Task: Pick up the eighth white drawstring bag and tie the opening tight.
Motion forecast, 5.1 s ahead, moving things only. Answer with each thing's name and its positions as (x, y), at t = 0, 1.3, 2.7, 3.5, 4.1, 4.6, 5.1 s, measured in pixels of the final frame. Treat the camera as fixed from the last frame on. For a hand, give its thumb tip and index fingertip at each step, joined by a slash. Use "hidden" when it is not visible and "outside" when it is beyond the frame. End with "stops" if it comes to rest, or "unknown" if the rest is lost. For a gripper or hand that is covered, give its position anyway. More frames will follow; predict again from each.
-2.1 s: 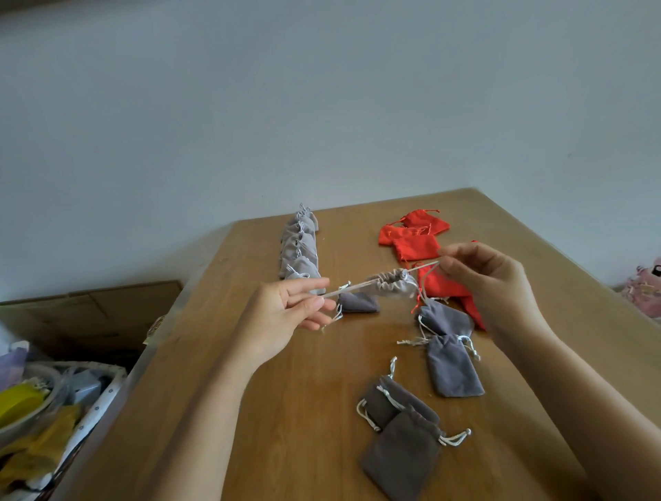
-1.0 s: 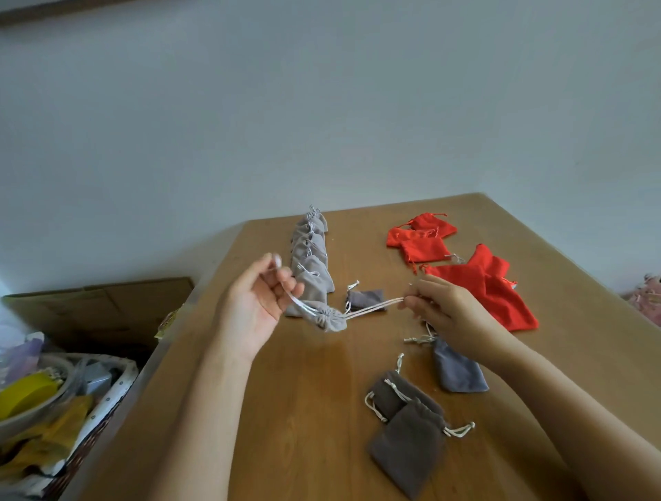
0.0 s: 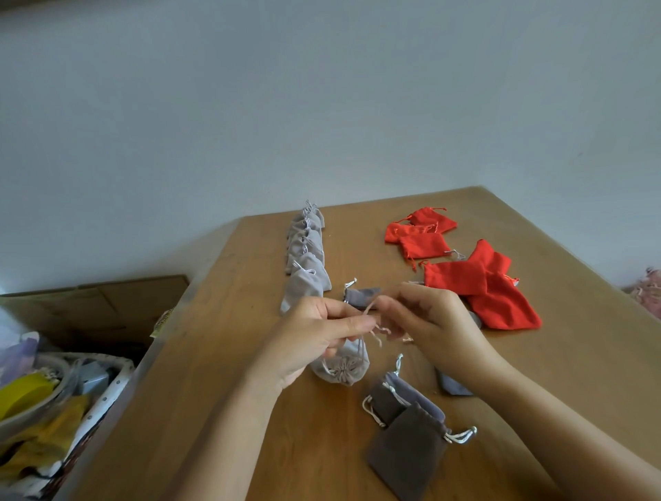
white drawstring bag: (342, 363) (345, 347) (381, 342) (388, 309) (394, 377) (402, 357) (402, 350)
left hand: (379, 322)/(376, 332) (358, 315)/(370, 311) (380, 299)/(378, 305) (369, 305)/(357, 319) (395, 338)/(399, 365) (384, 310)/(389, 337) (370, 303)/(394, 324)
right hand: (376, 301)/(368, 310) (369, 341)/(376, 336) (404, 272)/(390, 287) (424, 267)/(418, 287) (377, 306)/(359, 307) (384, 314)/(369, 303) (401, 292)/(395, 296)

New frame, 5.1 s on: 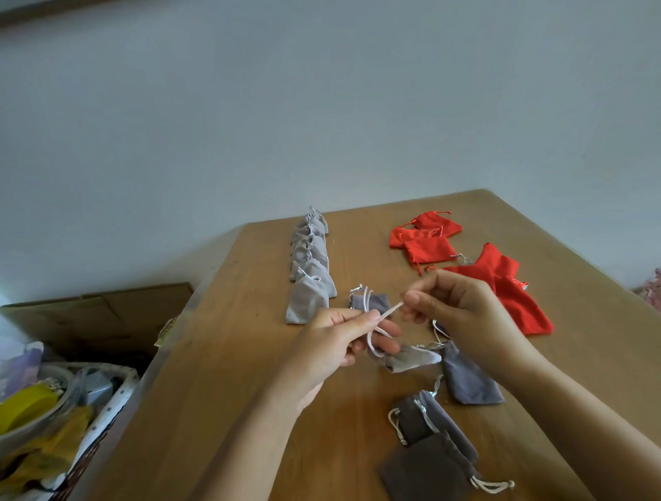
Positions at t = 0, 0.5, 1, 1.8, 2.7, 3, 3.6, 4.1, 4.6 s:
white drawstring bag: (412, 358) (381, 344) (406, 349) (393, 370) (406, 363) (392, 365) (426, 334) (432, 332) (428, 336)
left hand: (378, 310)/(403, 331) (366, 313)/(377, 312) (387, 341)/(393, 330) (388, 339)/(369, 319) (374, 307)/(377, 310) (376, 308)/(378, 304) (402, 324)/(397, 337) (417, 335)/(410, 350) (418, 339)/(411, 355)
right hand: (410, 299)/(404, 302) (443, 286)/(440, 274) (405, 316)/(394, 311) (386, 339)/(383, 338) (390, 321)/(389, 321) (392, 322)/(381, 316) (416, 297)/(418, 304) (417, 301)/(419, 302) (425, 297)/(421, 293)

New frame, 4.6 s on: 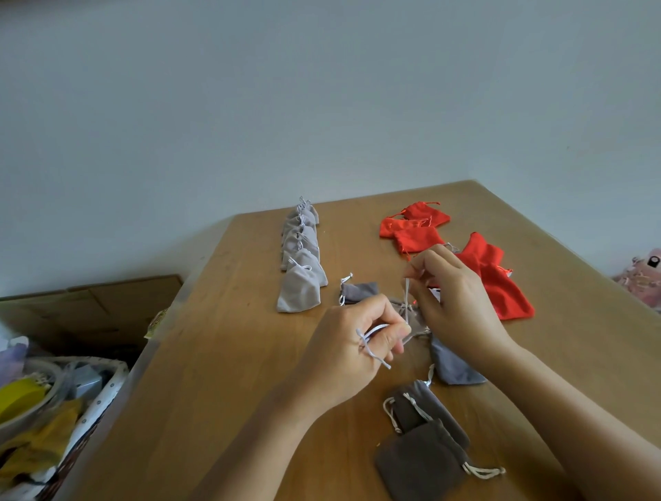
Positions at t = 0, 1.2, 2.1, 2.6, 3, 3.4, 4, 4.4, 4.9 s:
white drawstring bag: (416, 320) (398, 347) (392, 349) (385, 268) (384, 266) (412, 309) (416, 295) (413, 302) (411, 348)
left hand: (406, 322)/(400, 337) (372, 299)/(376, 310) (374, 306)/(377, 331) (363, 295)/(366, 289) (359, 299)/(361, 288) (379, 315)/(380, 311) (386, 297)/(391, 287) (379, 297)/(382, 277) (372, 303)/(374, 299)
right hand: (414, 283)/(410, 279) (382, 299)/(376, 293) (378, 300)/(360, 293) (376, 299)/(371, 299) (378, 299)/(375, 301) (373, 320)/(369, 304) (394, 299)/(390, 299) (392, 305)/(395, 309) (382, 288)/(396, 318)

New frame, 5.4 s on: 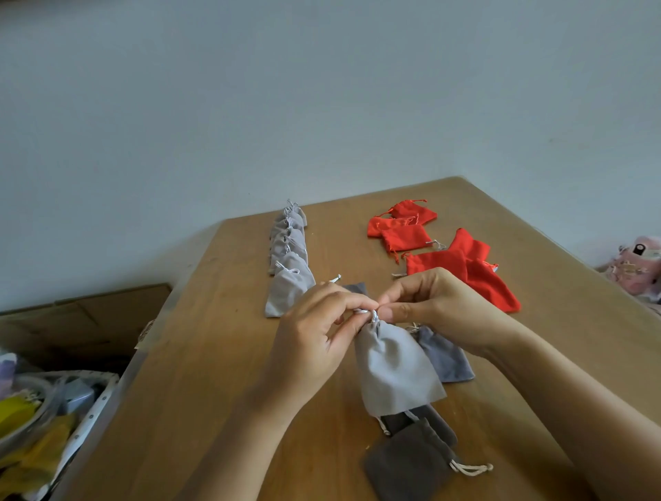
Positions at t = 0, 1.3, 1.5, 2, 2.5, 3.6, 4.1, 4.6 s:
white drawstring bag: (395, 369) (402, 358) (401, 353) (365, 361) (365, 351) (371, 331) (283, 307) (288, 315)
left hand: (361, 302)/(367, 300) (380, 321)/(367, 330) (370, 310)/(358, 317) (348, 292)/(345, 306) (347, 296)/(349, 306) (352, 322)/(347, 306) (260, 297)/(264, 297) (273, 311)/(272, 314)
right hand: (380, 317)/(372, 315) (399, 314)/(400, 314) (397, 309)/(402, 305) (376, 313)/(369, 304) (374, 306)/(374, 303) (363, 317)/(368, 310) (392, 298)/(392, 297) (431, 294)/(432, 298)

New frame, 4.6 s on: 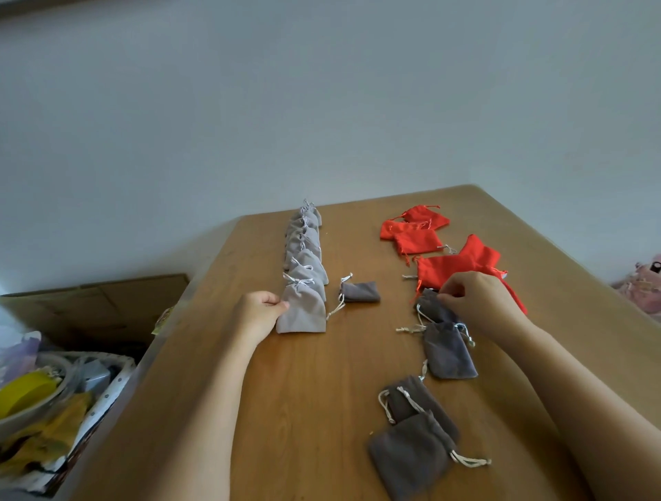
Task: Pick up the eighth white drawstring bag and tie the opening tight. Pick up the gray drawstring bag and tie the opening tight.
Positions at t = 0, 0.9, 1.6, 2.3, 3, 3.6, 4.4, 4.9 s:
white drawstring bag: (302, 308) (316, 290) stops
small dark gray drawstring bag: (360, 292) (389, 292) (401, 281) (393, 272) (407, 277) (394, 264) (377, 324) (396, 355)
left hand: (287, 303)/(286, 306) (370, 289)/(374, 289) (367, 282)/(381, 281) (398, 300)/(396, 314) (339, 268)/(341, 297) (331, 269)/(333, 293) (377, 310)/(377, 293) (380, 324)/(383, 342)
right hand: (440, 295)/(441, 299) (427, 302)/(426, 289) (394, 295)/(406, 317) (405, 284)/(398, 291) (432, 260)/(447, 287) (435, 261)/(460, 284) (382, 307)/(377, 301) (380, 310)/(375, 304)

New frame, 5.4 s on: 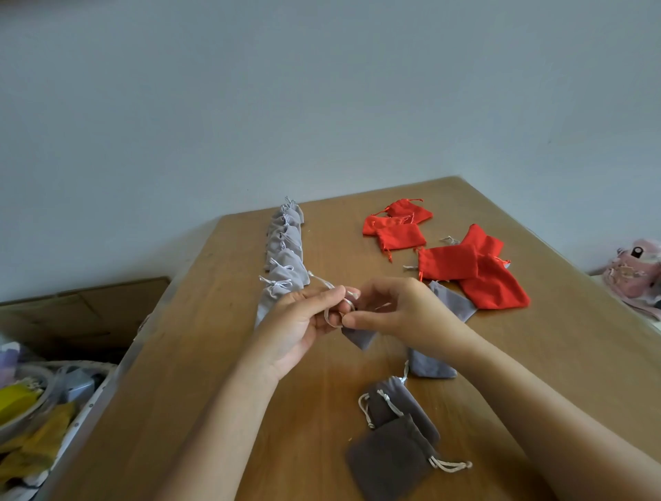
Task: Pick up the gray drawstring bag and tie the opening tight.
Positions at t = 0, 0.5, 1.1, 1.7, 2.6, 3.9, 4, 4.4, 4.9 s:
small dark gray drawstring bag: (358, 331) (379, 335) (384, 330) (383, 299) (394, 352) (364, 303) (371, 304) (391, 337) (382, 332)
left hand: (344, 289)/(361, 297) (345, 299)/(347, 297) (369, 294)/(357, 295) (384, 305)/(374, 319) (388, 309)/(389, 325) (360, 309)/(356, 304) (363, 312)/(361, 304) (362, 313)/(365, 302) (358, 301)/(359, 287)
right hand: (341, 322)/(348, 311) (352, 298)/(357, 312) (367, 273)/(360, 287) (408, 263)/(407, 261) (360, 290)/(355, 293) (367, 302)/(368, 310) (370, 291)/(365, 293) (365, 313)/(370, 310) (364, 304)/(368, 306)

